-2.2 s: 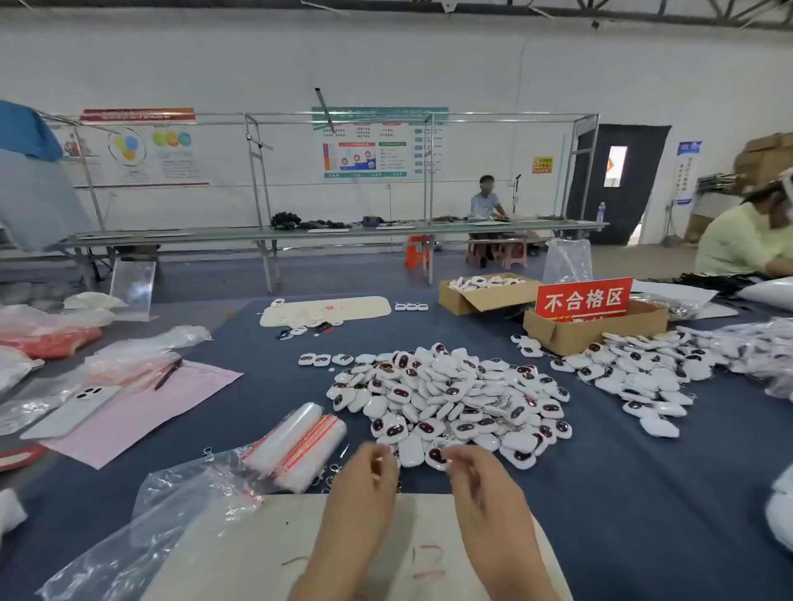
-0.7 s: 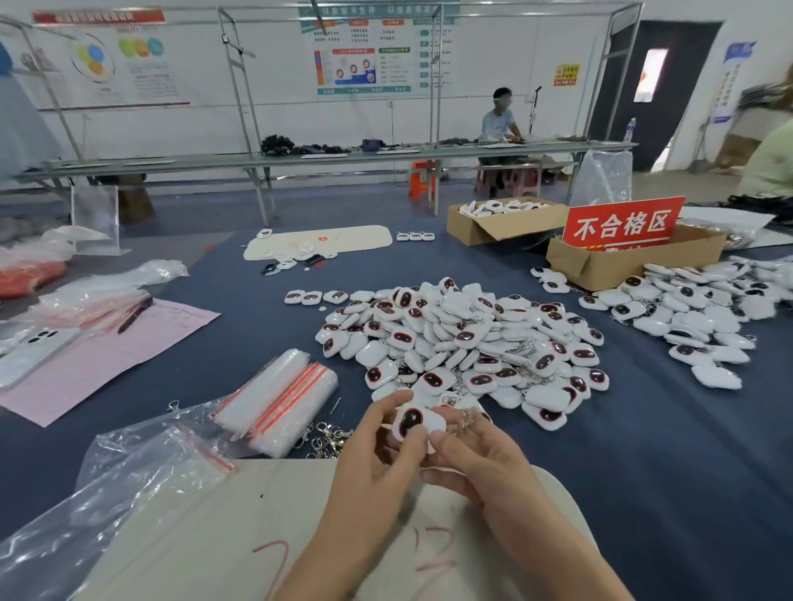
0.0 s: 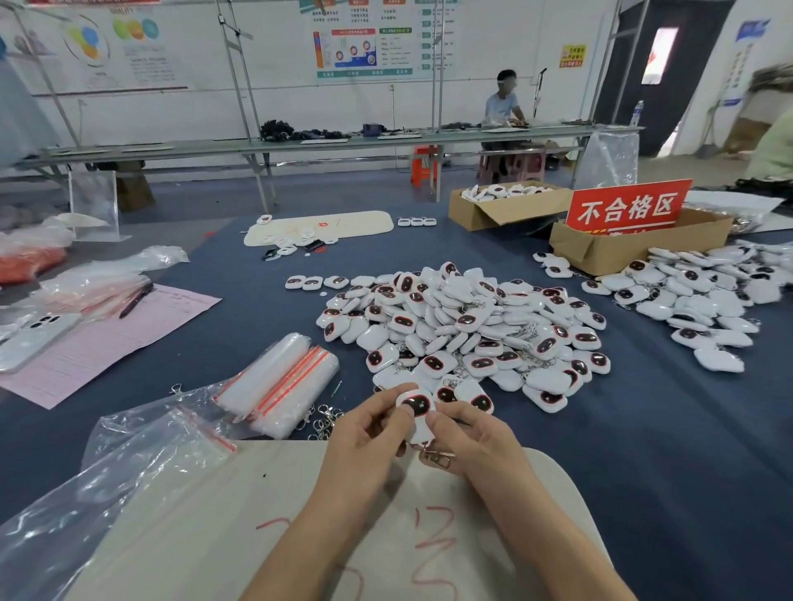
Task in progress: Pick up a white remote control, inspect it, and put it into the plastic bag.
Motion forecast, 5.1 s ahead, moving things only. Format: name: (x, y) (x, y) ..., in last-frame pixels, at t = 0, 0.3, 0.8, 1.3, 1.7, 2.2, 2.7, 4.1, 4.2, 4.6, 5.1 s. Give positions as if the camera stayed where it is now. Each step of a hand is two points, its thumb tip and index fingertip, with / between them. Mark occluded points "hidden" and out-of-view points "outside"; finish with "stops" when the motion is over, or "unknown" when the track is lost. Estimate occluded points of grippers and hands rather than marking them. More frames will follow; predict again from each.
white keychain remote control: (416, 413) (422, 416) (425, 415) (415, 412) (426, 408) (418, 412) (423, 404) (411, 404) (410, 403) (416, 415) (410, 431)
left hand: (406, 409)/(421, 391) (414, 413)/(429, 391) (423, 421)/(428, 383) (415, 421)/(417, 378) (422, 413)/(421, 384) (408, 406)/(407, 394) (409, 398)/(415, 395) (396, 395)/(438, 412) (396, 395)/(436, 412) (374, 409)/(381, 404) (358, 445)/(361, 434)
right hand: (422, 415)/(414, 417) (427, 414)/(422, 410) (433, 413)/(426, 405) (424, 428)/(410, 404) (444, 407)/(429, 390) (424, 418)/(423, 394) (427, 418)/(423, 392) (450, 400)/(432, 386) (453, 400)/(431, 384) (426, 411)/(424, 397) (411, 419)/(416, 406)

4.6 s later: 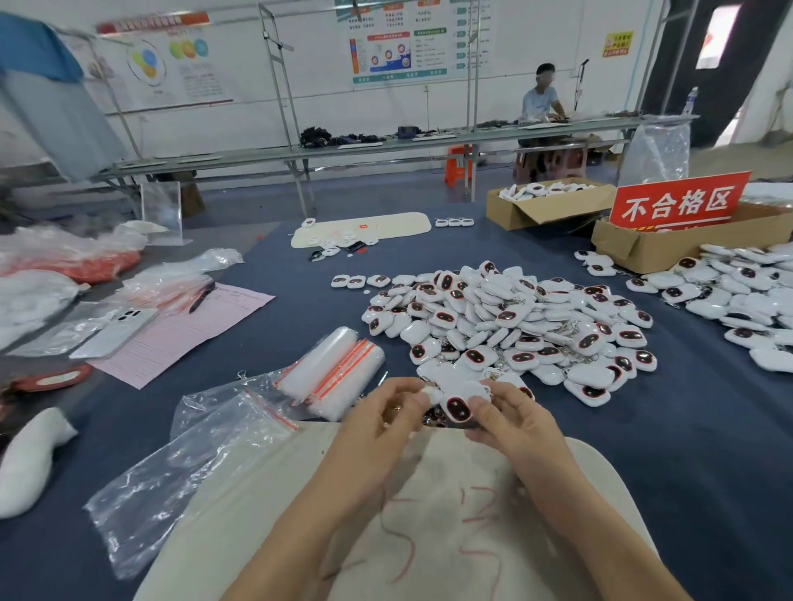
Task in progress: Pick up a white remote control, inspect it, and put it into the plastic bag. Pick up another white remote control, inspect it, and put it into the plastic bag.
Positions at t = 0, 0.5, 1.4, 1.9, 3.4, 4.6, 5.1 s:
white keychain remote control: (461, 403) (456, 419) (371, 427) (349, 449) (369, 430) (295, 489) (295, 489)
clear plastic zip bag: (188, 477) (188, 477) (163, 483) (152, 514) (297, 446) (347, 470) (330, 472)
left hand: (423, 394)/(428, 391) (408, 427)/(411, 417) (273, 431)/(259, 420) (249, 454)/(247, 454) (370, 445)/(375, 435) (422, 460)/(420, 438) (430, 424)/(436, 419)
right hand: (470, 399)/(468, 386) (456, 406)/(461, 394) (372, 406)/(361, 408) (332, 414)/(334, 423) (384, 435)/(374, 408) (515, 405)/(498, 386) (508, 399)/(528, 370)

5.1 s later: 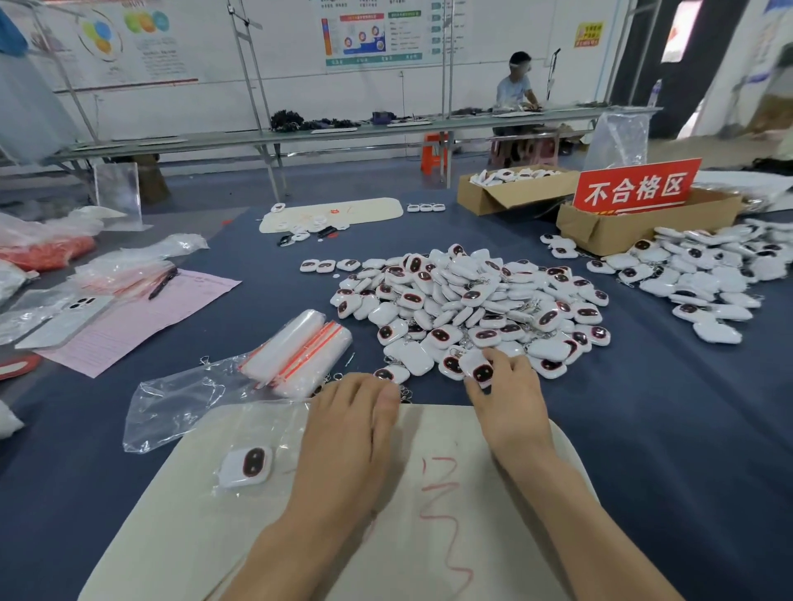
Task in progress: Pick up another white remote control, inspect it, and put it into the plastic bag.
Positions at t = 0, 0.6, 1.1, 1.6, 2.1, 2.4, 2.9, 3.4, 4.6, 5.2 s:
white keychain remote control: (477, 368) (443, 378) (445, 379) (438, 393) (442, 393) (442, 394) (439, 390) (437, 393) (440, 377) (439, 382)
left hand: (390, 398)/(399, 395) (433, 388)/(435, 382) (435, 384)/(446, 391) (427, 384)/(438, 390) (433, 387)/(439, 389) (433, 387)/(440, 391) (435, 399)/(442, 380) (434, 404)/(439, 385) (435, 393)/(442, 373) (426, 391)/(422, 366)
right hand: (470, 375)/(490, 347) (446, 394)/(447, 351) (454, 379)/(447, 353) (446, 389)/(434, 361) (451, 390)/(436, 371) (451, 390)/(436, 373) (448, 385)/(434, 367) (448, 390)/(433, 370) (456, 372)/(446, 352) (451, 396)/(436, 363)

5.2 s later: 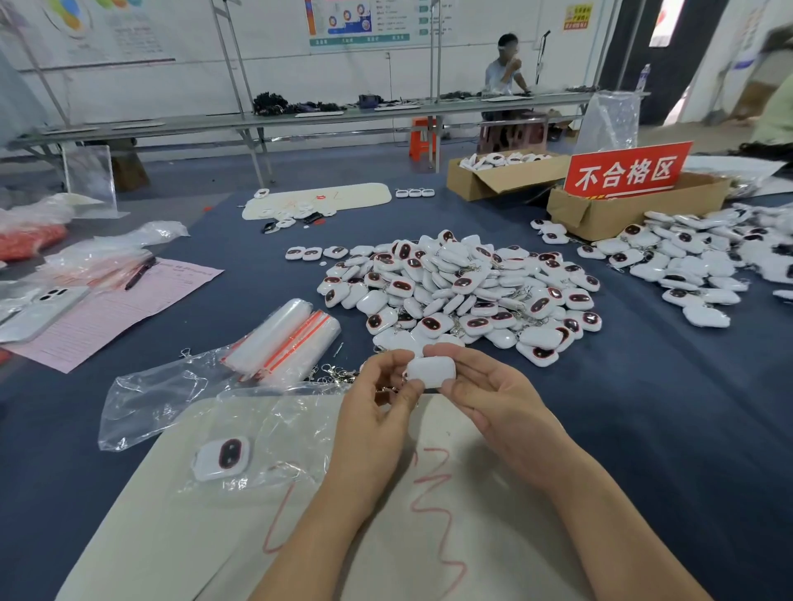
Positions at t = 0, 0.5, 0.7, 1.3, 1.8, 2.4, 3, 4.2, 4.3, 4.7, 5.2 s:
white keychain remote control: (430, 372) (428, 373) (429, 372) (436, 368) (427, 368) (378, 356) (434, 369) (366, 429) (369, 422) (366, 429) hidden
clear plastic zip bag: (273, 444) (273, 444) (273, 444) (273, 444) (273, 444) (273, 444) (273, 444) (279, 442) (280, 446) (283, 447) (291, 442)
left hand: (417, 381)/(412, 356) (416, 383)/(418, 364) (416, 382)/(419, 365) (425, 398)/(427, 378) (409, 373)/(420, 379) (385, 365)/(415, 356) (420, 382)/(427, 370) (326, 398)/(326, 424) (342, 402)/(342, 422) (361, 403)/(358, 421) (357, 389)/(360, 402)
right hand: (442, 386)/(427, 352) (440, 383)/(431, 358) (440, 380)/(430, 359) (448, 380)/(444, 334) (446, 365)/(438, 342) (417, 395)/(414, 358) (425, 382)/(408, 365) (371, 433)/(357, 412) (361, 434)/(363, 405) (367, 438)/(355, 448) (361, 418)/(353, 424)

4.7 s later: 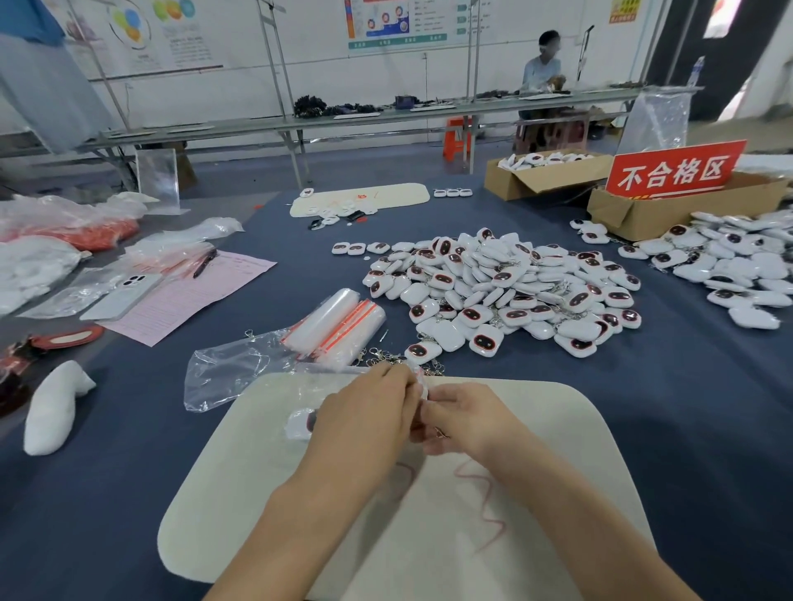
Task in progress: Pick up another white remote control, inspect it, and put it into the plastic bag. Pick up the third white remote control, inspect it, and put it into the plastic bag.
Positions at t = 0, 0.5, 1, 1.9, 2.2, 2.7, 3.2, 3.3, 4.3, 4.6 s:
white keychain remote control: (418, 400) hidden hidden hidden hidden (348, 408) stops
white keychain remote control: (421, 352) (421, 352) (421, 352) (421, 352) (421, 352) (431, 348) (440, 341) (453, 336) (457, 347) (458, 347)
clear plastic zip bag: (351, 408) (361, 401) (398, 393) (422, 402) (384, 404) (356, 408) stops
left hand: (413, 378)/(409, 395) (411, 364)/(412, 377) (411, 351)/(412, 363) (430, 392)/(428, 378) (397, 404)/(406, 382) (422, 341)/(412, 336) (445, 341)/(438, 329) (455, 337)/(449, 326) (445, 340)/(449, 325) (446, 340)/(455, 331)
right hand: (416, 411)/(405, 419) (412, 391)/(405, 396) (421, 368)/(418, 366) (492, 356)/(477, 330) (467, 388)/(453, 372) (490, 355)/(474, 346) (483, 352)/(470, 341) (477, 350)/(466, 338) (468, 354)/(467, 345) (469, 355)/(466, 348)

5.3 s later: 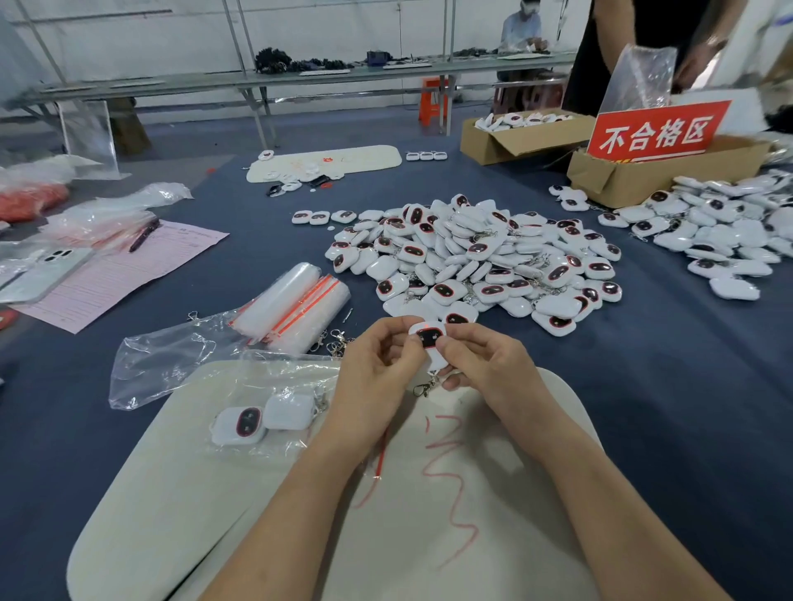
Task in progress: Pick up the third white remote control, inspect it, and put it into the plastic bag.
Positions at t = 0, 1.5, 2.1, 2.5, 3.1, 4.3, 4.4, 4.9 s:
white keychain remote control: (429, 343) (431, 342) (430, 342) (432, 333) (437, 329) (387, 312) stops
left hand: (418, 338)/(424, 325) (433, 350)/(431, 317) (435, 350)/(431, 319) (428, 341)/(432, 314) (436, 348)/(429, 309) (399, 317)/(405, 319) stops
right hand: (435, 342)/(435, 332) (441, 336)/(436, 332) (440, 340)/(436, 333) (446, 333)/(443, 328) (447, 334)/(438, 306) (446, 335)/(427, 341) (455, 326)/(431, 331) (456, 322)/(439, 327)

